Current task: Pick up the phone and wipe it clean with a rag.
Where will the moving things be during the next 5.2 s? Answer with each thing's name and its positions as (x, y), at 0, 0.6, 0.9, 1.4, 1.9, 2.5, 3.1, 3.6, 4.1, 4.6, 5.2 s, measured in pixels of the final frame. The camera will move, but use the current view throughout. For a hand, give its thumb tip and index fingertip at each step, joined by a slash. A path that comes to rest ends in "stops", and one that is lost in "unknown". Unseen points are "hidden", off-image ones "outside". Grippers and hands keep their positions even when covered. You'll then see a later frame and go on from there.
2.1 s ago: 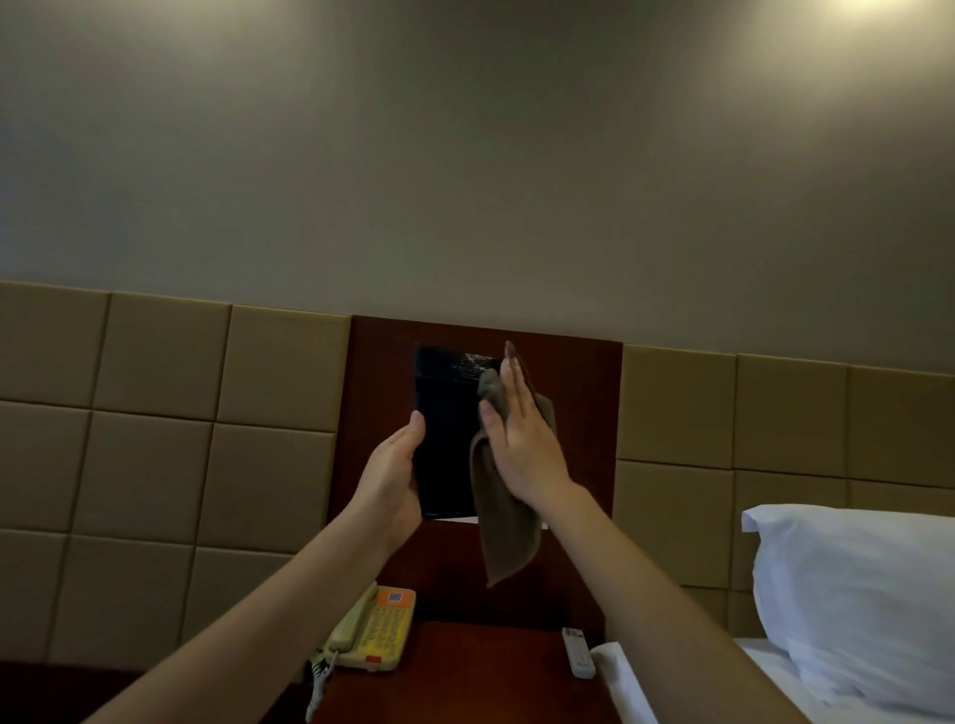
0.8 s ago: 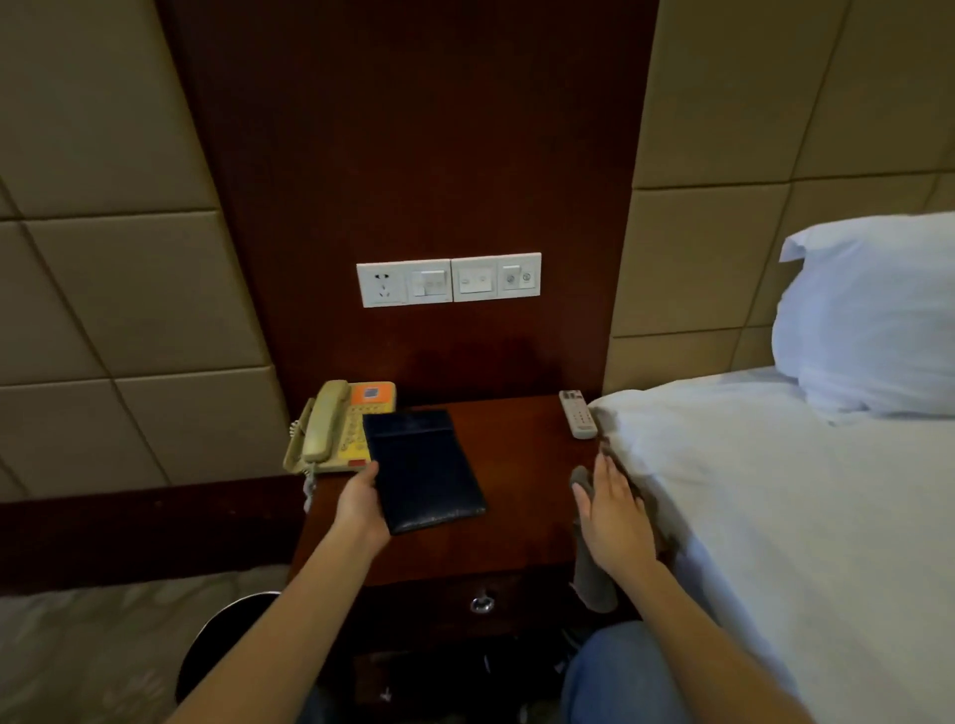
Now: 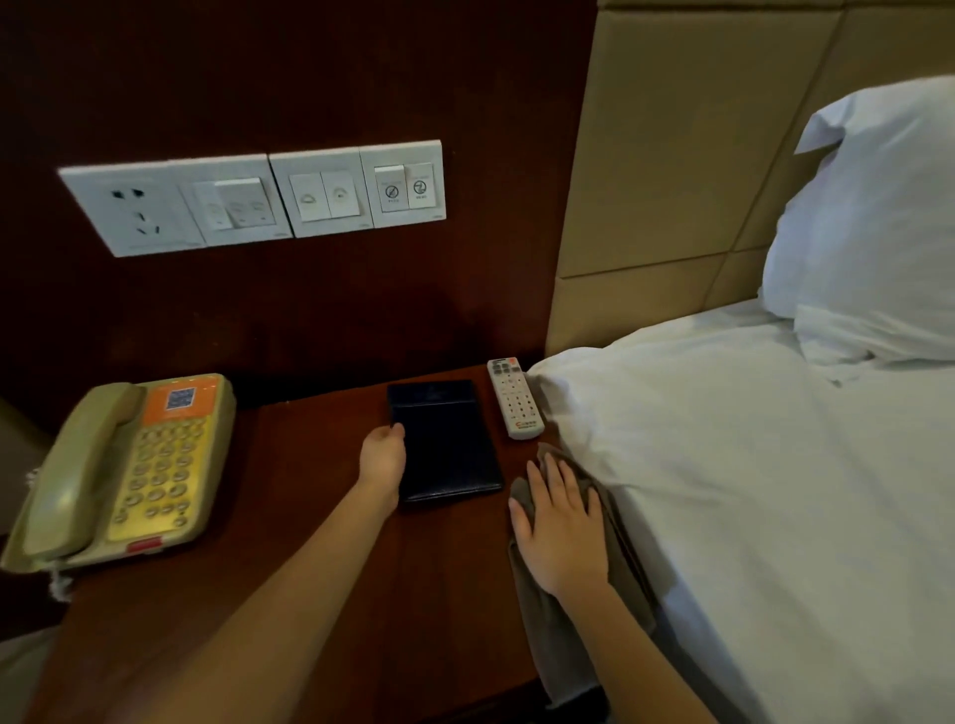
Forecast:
dark blue notebook: (443, 440) (461, 429) (461, 420) stops
gray-brown rag: (575, 585) (576, 579) (577, 575) (565, 583) (337, 657) (297, 654) outside (59, 507) (77, 492) (114, 418) (89, 474)
left hand: (398, 423)/(405, 426) (489, 469)/(439, 416) (487, 455)/(442, 407) (445, 485)/(408, 429) (219, 603)/(210, 545) (322, 611)/(303, 603) outside (64, 517)/(72, 480) (98, 481)/(40, 456) (124, 403)/(105, 371) (90, 463)/(71, 423)
right hand: (518, 497)/(531, 453) (516, 493)/(529, 451) (516, 492)/(528, 449) (482, 530)/(493, 474) outside/(203, 602) (335, 564)/(349, 531) (187, 607)/(236, 521) (213, 562)/(250, 499) (271, 539)/(271, 516) (261, 521)/(268, 509) (278, 529)/(277, 504)

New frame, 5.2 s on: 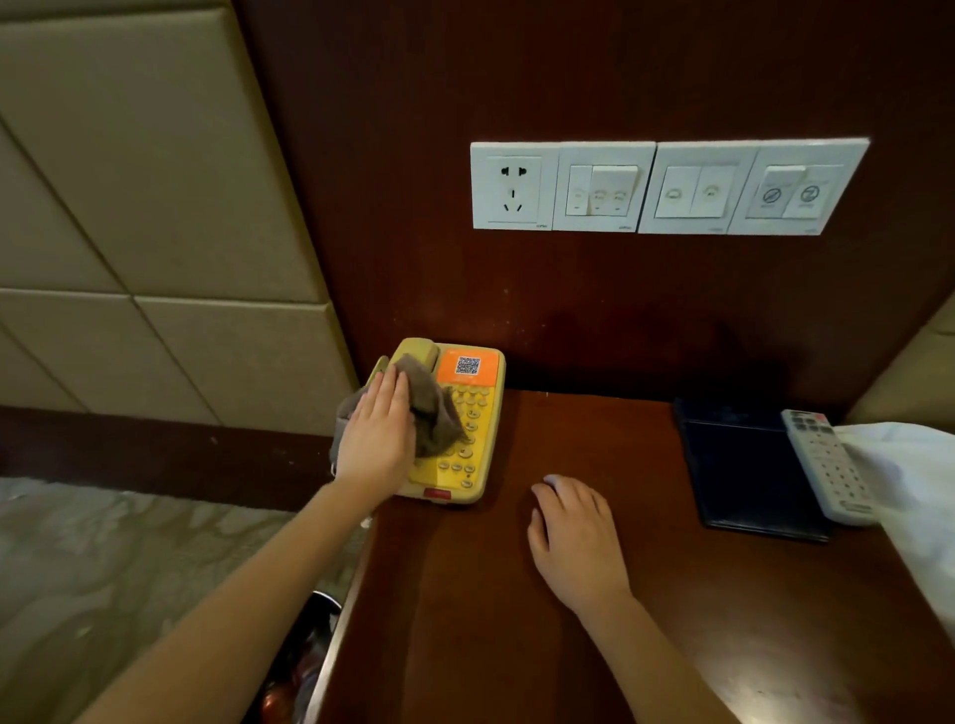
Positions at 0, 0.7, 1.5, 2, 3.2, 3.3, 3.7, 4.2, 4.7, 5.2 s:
gray-brown rag: (403, 415) (399, 434) (488, 582) (523, 600) (568, 416) (567, 411) (574, 418) (604, 598) (612, 650) (587, 505)
left hand: (408, 406)/(398, 366) (399, 443)/(402, 395) (581, 636)/(555, 557) (539, 638)/(520, 573) (570, 427)/(554, 395) (568, 413)/(553, 383) (573, 428)/(560, 396) (615, 631)/(592, 561) (630, 704)/(605, 618) (594, 523)/(582, 474)
right hand: (533, 521)/(535, 495) (534, 522)/(536, 495) (642, 541)/(634, 504) (561, 663)/(559, 600) (581, 425)/(587, 395) (581, 411)/(586, 385) (586, 429)/(594, 399) (646, 663)/(637, 562) (639, 694)/(639, 706) (604, 523)/(620, 482)

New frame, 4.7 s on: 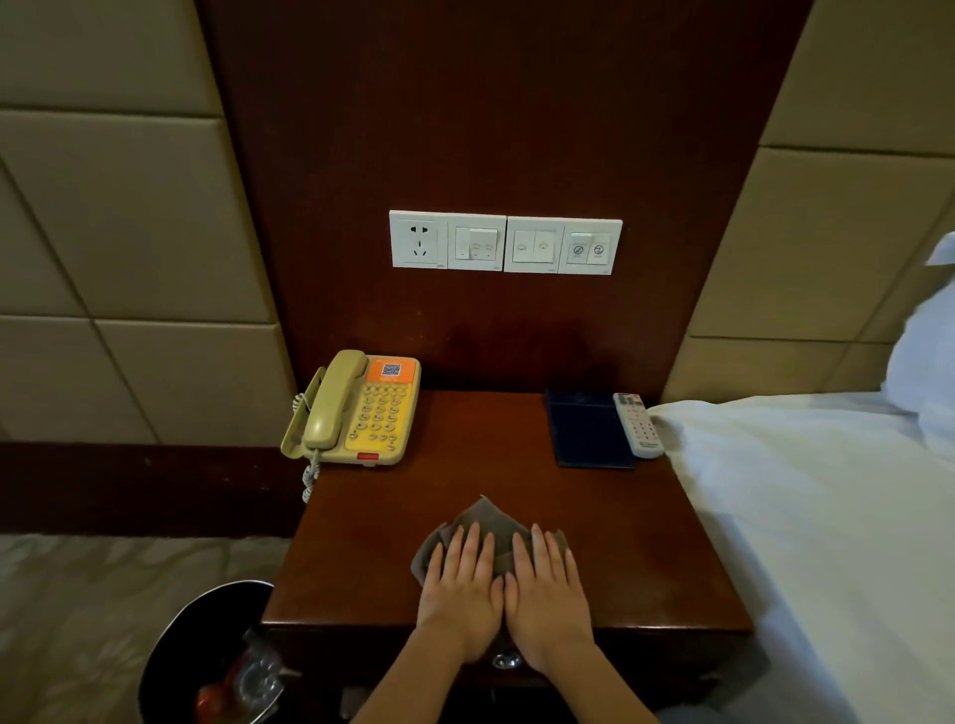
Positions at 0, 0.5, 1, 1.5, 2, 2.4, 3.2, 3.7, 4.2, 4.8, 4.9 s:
gray-brown rag: (492, 543) (479, 459) (479, 405) (471, 433) (453, 546) (446, 572) (356, 494) (436, 510) (652, 551) (544, 525) (477, 522)
left hand: (501, 569)/(488, 524) (483, 470)/(476, 441) (478, 407)/(471, 388) (470, 446)/(463, 421) (460, 570)/(445, 529) (452, 599)/(443, 553) (353, 508)/(339, 476) (440, 524)/(424, 489) (664, 573)/(639, 530) (544, 539)/(530, 504) (478, 537)/(465, 502)
right hand: (507, 560)/(515, 589) (487, 463)/(503, 444) (487, 407)/(495, 391) (480, 442)/(488, 420) (468, 564)/(475, 524) (459, 591)/(469, 545) (362, 499)/(373, 468) (449, 520)/(455, 486) (684, 573)/(674, 532) (551, 548)/(564, 512) (484, 543)/(497, 504)

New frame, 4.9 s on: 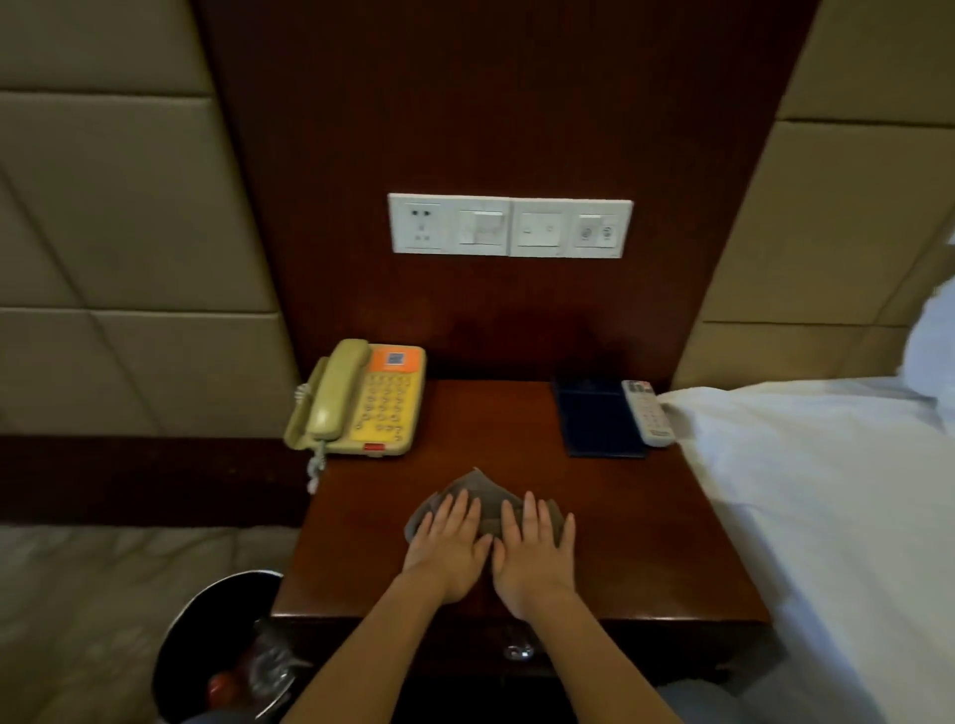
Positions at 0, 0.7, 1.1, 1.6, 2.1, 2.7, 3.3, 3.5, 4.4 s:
gray-brown rag: (488, 512) (425, 558) (487, 469) (475, 476) (498, 443) (469, 531) (488, 438) (488, 435) (435, 491)
yellow corded telephone: (361, 399) (361, 399) (361, 399) (361, 399) (361, 399) (364, 400) (367, 405) (367, 404) (311, 424)
left hand: (489, 528)/(475, 492) (411, 547)/(419, 543) (444, 422)/(453, 438) (446, 407)/(458, 423) (489, 376)/(506, 389) (327, 435)/(313, 456) (326, 414)/(338, 442) (331, 414)/(342, 426) (246, 420)/(271, 434)
right hand: (495, 534)/(507, 494) (426, 504)/(420, 502) (517, 386)/(527, 402) (497, 377)/(508, 397) (521, 362)/(533, 366) (406, 531)/(422, 494) (438, 432)/(453, 409) (436, 429)/(452, 406) (378, 495)/(392, 461)

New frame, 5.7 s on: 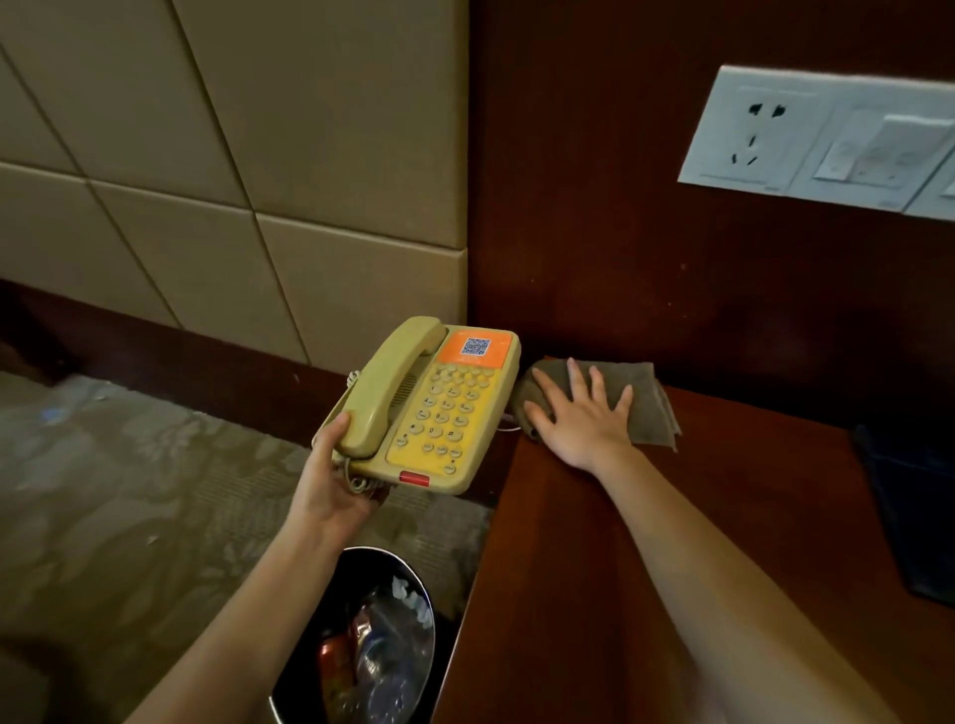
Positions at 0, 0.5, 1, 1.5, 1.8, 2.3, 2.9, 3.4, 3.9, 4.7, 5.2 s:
gray-brown rag: (597, 400) (647, 451) (659, 590) (719, 474) (621, 404) (579, 412) (565, 649) (653, 519) (840, 524) (821, 519) (821, 519)
yellow corded telephone: (427, 405) (435, 423) (442, 493) (437, 438) (417, 425) (413, 423) (391, 456) (439, 424) (532, 401) (579, 409) (592, 409)
left hand: (355, 417)/(381, 427) (353, 432)/(387, 445) (340, 497)/(379, 503) (347, 455)/(389, 462) (336, 445)/(376, 452) (333, 444)/(368, 456) (264, 508)/(336, 485) (349, 455)/(394, 449) (465, 404)/(491, 413) (534, 421)/(533, 442) (568, 428)/(522, 456)
right hand: (527, 398)/(537, 366) (586, 450)/(604, 409) (580, 607)/(597, 533) (650, 463)/(657, 422) (567, 400)/(576, 364) (503, 431)/(512, 392) outside/(456, 584) (599, 550)/(580, 472) (711, 450)/(709, 422) (665, 418)/(651, 408) (678, 414)/(672, 399)

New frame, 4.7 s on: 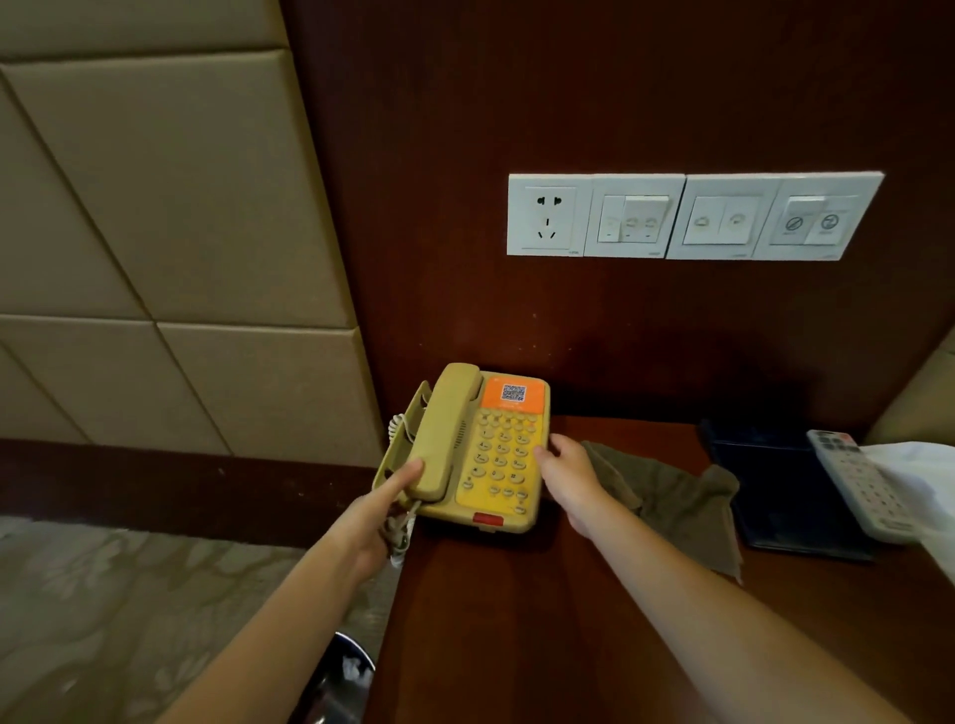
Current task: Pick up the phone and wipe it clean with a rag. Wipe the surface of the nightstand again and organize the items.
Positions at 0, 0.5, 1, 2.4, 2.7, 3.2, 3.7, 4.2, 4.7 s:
gray-brown rag: (667, 503) (667, 503) (670, 502) (622, 435) (643, 511) (658, 698) (528, 656) (559, 595) (928, 671)
left hand: (426, 467)/(431, 486) (447, 467)/(430, 502) (433, 458)/(391, 487) (618, 442)/(602, 410) (637, 534)/(615, 486) outside/(622, 671) (517, 697)/(496, 615) (566, 624)/(530, 563) outside/(903, 617)
right hand: (541, 443)/(534, 436) (553, 437)/(552, 426) (583, 428)/(581, 425) (630, 448)/(637, 419) (650, 545)/(658, 500) outside/(685, 696) (530, 701)/(550, 627) (579, 630)/(569, 577) outside

